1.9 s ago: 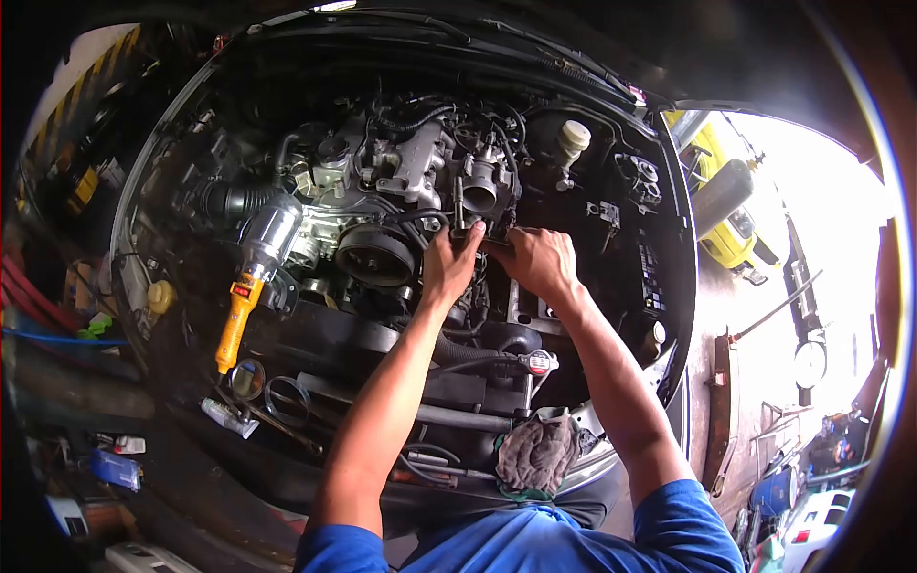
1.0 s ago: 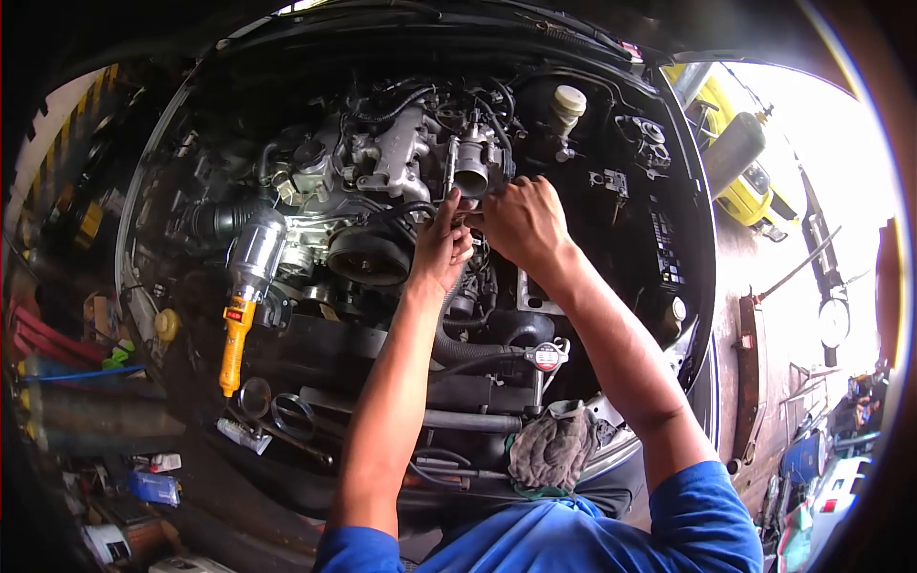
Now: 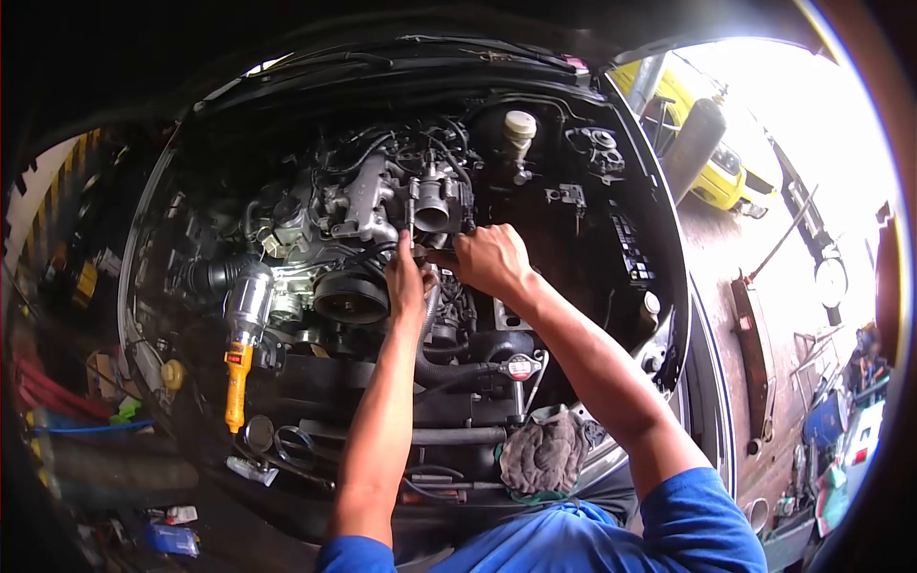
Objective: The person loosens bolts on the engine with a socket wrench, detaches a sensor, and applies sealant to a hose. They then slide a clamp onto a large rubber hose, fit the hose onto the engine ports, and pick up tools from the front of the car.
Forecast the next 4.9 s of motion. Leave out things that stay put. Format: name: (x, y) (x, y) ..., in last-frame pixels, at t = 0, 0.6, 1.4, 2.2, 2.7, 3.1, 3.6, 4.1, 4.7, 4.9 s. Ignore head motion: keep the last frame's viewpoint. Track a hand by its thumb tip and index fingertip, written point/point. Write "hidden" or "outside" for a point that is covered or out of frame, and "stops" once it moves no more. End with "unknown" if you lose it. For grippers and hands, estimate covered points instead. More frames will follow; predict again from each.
ratchet wrench with yellow handle: (450, 256) (481, 260) (486, 257) (492, 275) (477, 291) (470, 274) (481, 277) (492, 285) (489, 489) (483, 505)
chrome socket extension: (411, 215) (452, 206) (451, 209) (462, 237) (449, 246) (450, 240) (449, 243) (457, 248) (412, 473) (375, 482)
left hand: (401, 232)/(422, 254) (456, 222)/(456, 250) (452, 234)/(460, 248) (459, 247)/(467, 267) (457, 256)/(450, 275) (445, 248)/(460, 271) (451, 249)/(450, 278) (457, 261)/(469, 276) (423, 483)/(437, 482) (389, 486)/(403, 487)
right hand: (436, 258)/(475, 259) (473, 263)/(503, 274) (477, 253)/(504, 250) (486, 281)/(519, 279) (471, 286)/(485, 284) (479, 276)/(490, 275) (473, 277)/(503, 276) (487, 298)/(518, 286) (457, 530)/(474, 504) (452, 546)/(468, 520)

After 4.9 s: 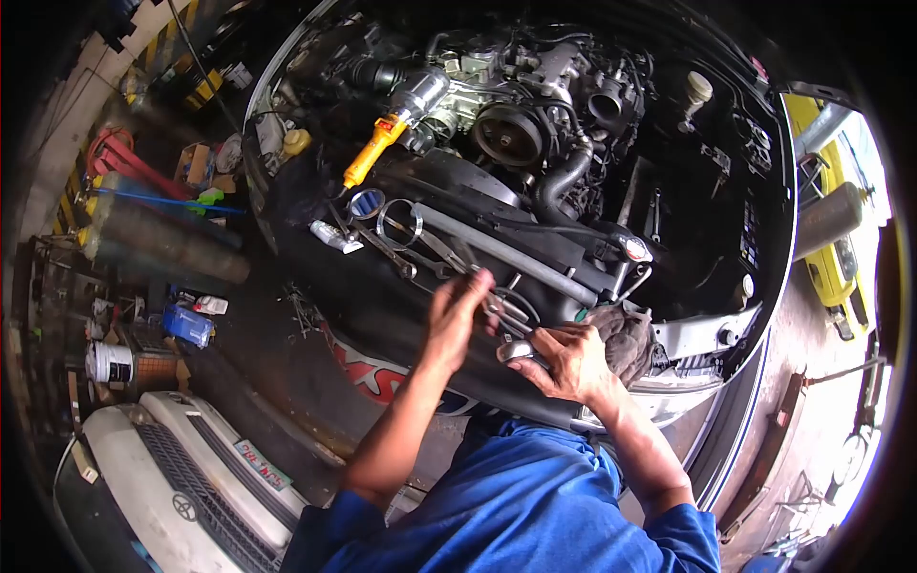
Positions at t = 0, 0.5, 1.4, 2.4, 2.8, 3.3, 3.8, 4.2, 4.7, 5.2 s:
ratchet wrench with yellow handle: (547, 354) (533, 284) (541, 290) stops
silver sealant tube: (335, 238) (335, 238) (335, 238) (335, 238) (335, 238) (337, 239) (330, 246) (529, 292) (581, 370) (557, 351)
small white tube cap: hidden hidden hidden hidden hidden (308, 228) (292, 238) (524, 273) (572, 361) (540, 340)
left hand: (487, 274)/(492, 289) (493, 269)/(480, 255) (636, 142)/(626, 136) (622, 162)/(615, 156) (538, 182)/(536, 178) (316, 219)/(305, 221) (306, 226)/(296, 221) (545, 301)/(542, 267) (579, 364)/(564, 357) (536, 343)/(540, 329)
right hand: (509, 366)/(537, 349) (553, 312)/(562, 290) (640, 124)/(627, 146) (630, 152)/(631, 152) (630, 169)/(631, 165) (667, 174)/(654, 170) (698, 274)/(685, 267) (543, 323)/(556, 289) (596, 387)/(597, 363) (560, 364)/(573, 341)

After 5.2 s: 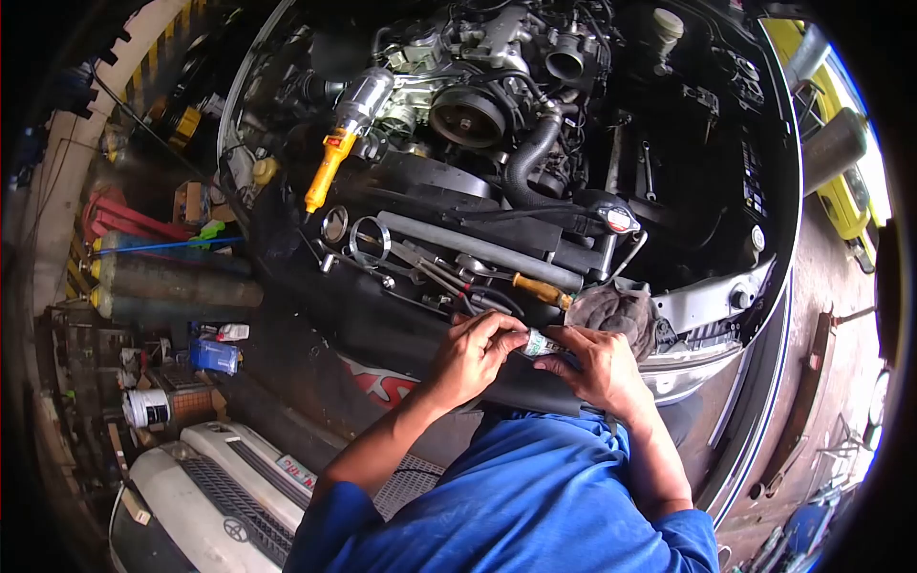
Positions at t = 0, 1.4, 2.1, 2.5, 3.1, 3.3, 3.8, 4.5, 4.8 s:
silver sealant tube: (543, 345) (537, 316) (544, 294) (544, 297) (538, 291) (484, 251) (447, 245) (443, 232) (443, 232)
left hand: (515, 343)/(517, 327) (537, 343)/(530, 288) (555, 305)/(554, 282) (549, 306)/(548, 282) (537, 304)/(537, 283) (491, 258)/(489, 250) (451, 218)/(439, 198) (633, 124)/(615, 121) (608, 106)/(615, 102)
right hand: (540, 365)/(553, 337) (538, 326)/(548, 295) (596, 313)/(589, 270) (590, 317)/(583, 276) (579, 321)/(569, 284) (586, 316)/(577, 277) (690, 252)/(676, 219) (713, 190)/(704, 174) (657, 107)/(654, 95)

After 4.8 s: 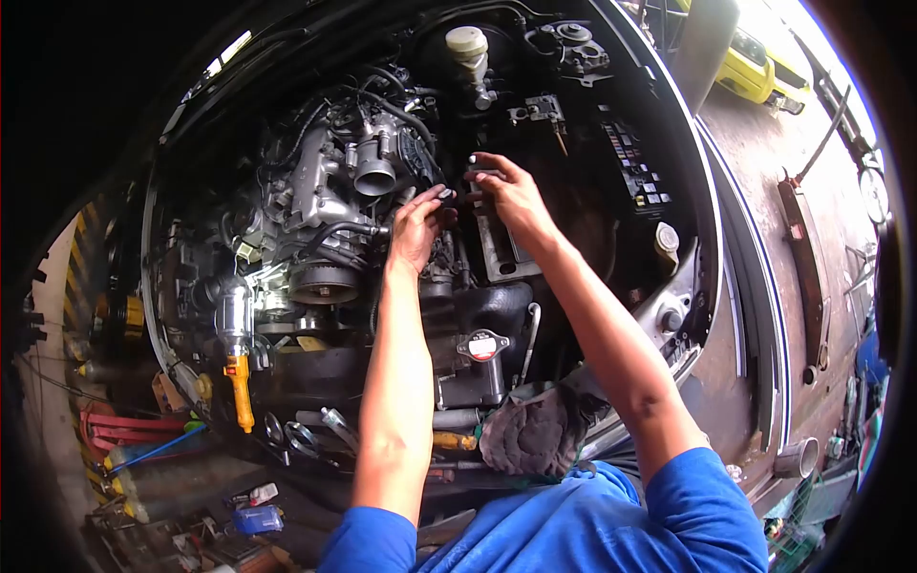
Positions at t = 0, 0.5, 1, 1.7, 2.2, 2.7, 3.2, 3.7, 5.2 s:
left hand: (434, 201)/(444, 185) (428, 196)/(441, 185) (426, 192)/(440, 184) (425, 192)/(438, 185) (425, 193)/(438, 185) (423, 192)/(437, 184) (422, 192)/(437, 182) (422, 192)/(434, 186) (419, 190)/(428, 196)
right hand: (478, 176)/(473, 158) (460, 208)/(456, 184) (454, 214)/(451, 186) (452, 213)/(448, 189) (452, 212)/(446, 189) (452, 215)/(446, 191) (454, 221)/(450, 190) (472, 212)/(468, 186) (470, 203)/(474, 177)

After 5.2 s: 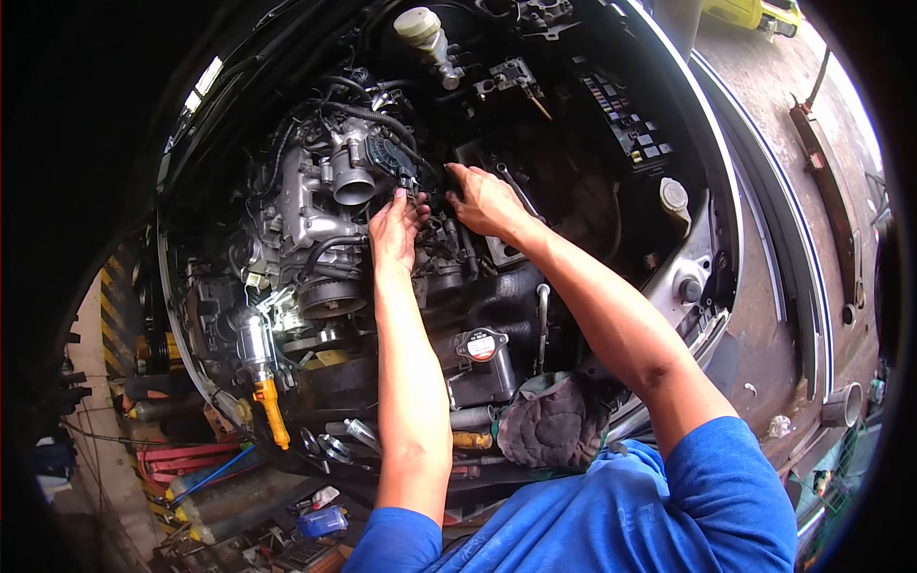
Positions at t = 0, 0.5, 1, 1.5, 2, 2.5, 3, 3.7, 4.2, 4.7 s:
left hand: (399, 190)/(411, 193) (399, 185)/(410, 192) (398, 186)/(409, 192) (398, 184)/(410, 190) (397, 176)/(411, 185) (396, 170)/(412, 181) (398, 167)/(406, 183) (400, 167)/(404, 182) (302, 374)/(299, 345) (353, 501)/(353, 494)
right hand: (451, 193)/(452, 165) (450, 194)/(453, 165) (450, 194)/(453, 163) (451, 192)/(453, 163) (448, 195)/(453, 164) (448, 186)/(452, 157) (454, 174)/(460, 145) (461, 168)/(465, 141) (467, 143)/(470, 113) (477, 314)/(467, 259)

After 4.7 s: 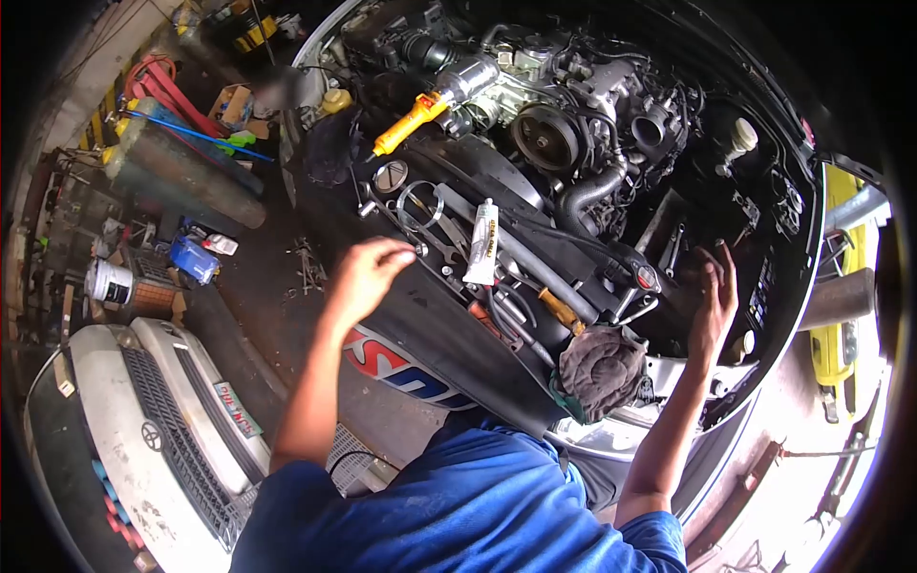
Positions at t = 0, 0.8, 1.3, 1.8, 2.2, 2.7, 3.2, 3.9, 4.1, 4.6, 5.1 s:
silver sealant tube: (483, 244) (483, 244) (483, 244) (483, 244) (483, 244) (483, 244) (484, 228) (484, 242) (490, 272) (499, 295) (495, 310)
small white tube cap: (420, 251) (444, 251) (594, 382) (604, 383) (602, 380) (473, 201) (443, 211) (455, 226) (466, 249) (475, 274) (474, 292)
left hand: (411, 257)/(409, 252) (440, 250)/(452, 247) (595, 379)/(601, 377) (606, 385)/(606, 378) (598, 384)/(602, 376) (468, 197)/(478, 193) (438, 212)/(442, 201) (457, 223)/(461, 220) (464, 252)/(473, 244) (470, 272)/(479, 267) (477, 289)/(475, 292)
right hand: (712, 263)/(721, 242) (663, 324)/(669, 299) (638, 362)/(668, 335) (625, 360)/(637, 365) (635, 353)/(655, 363) (603, 305)/(614, 300) (491, 240)/(503, 227) (493, 256)/(504, 241) (496, 280)/(505, 266) (505, 302)/(515, 289) (506, 331)/(517, 314)

